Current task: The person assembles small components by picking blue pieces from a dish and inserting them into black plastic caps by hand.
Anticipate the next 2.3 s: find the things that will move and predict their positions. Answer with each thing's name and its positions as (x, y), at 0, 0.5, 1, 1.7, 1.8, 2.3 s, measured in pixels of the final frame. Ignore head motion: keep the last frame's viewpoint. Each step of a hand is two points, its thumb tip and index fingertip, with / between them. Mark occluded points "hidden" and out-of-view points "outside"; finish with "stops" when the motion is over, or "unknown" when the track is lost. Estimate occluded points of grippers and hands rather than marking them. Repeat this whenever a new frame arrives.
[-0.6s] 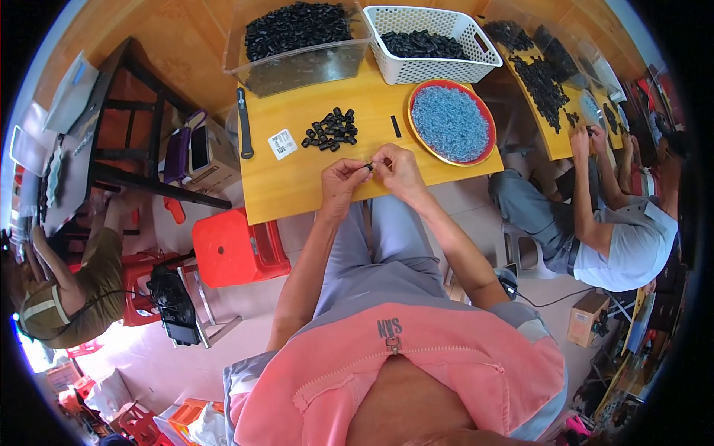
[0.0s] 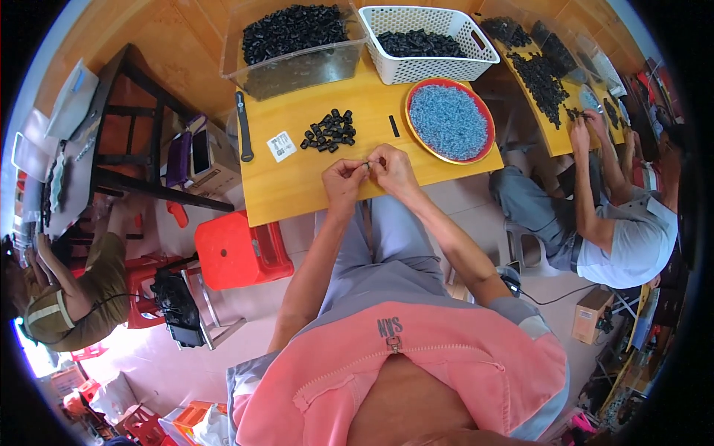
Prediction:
left hand: (364, 166)/(362, 164) (361, 163)/(360, 162) (361, 163)/(360, 164) (362, 161)/(361, 161) (362, 160)/(362, 160) (342, 125)/(344, 115)
right hand: (374, 164)/(373, 160) (369, 170)/(370, 157) (369, 171)/(366, 160) (413, 90)/(411, 82) (402, 124)/(400, 118) (390, 151)/(388, 147)

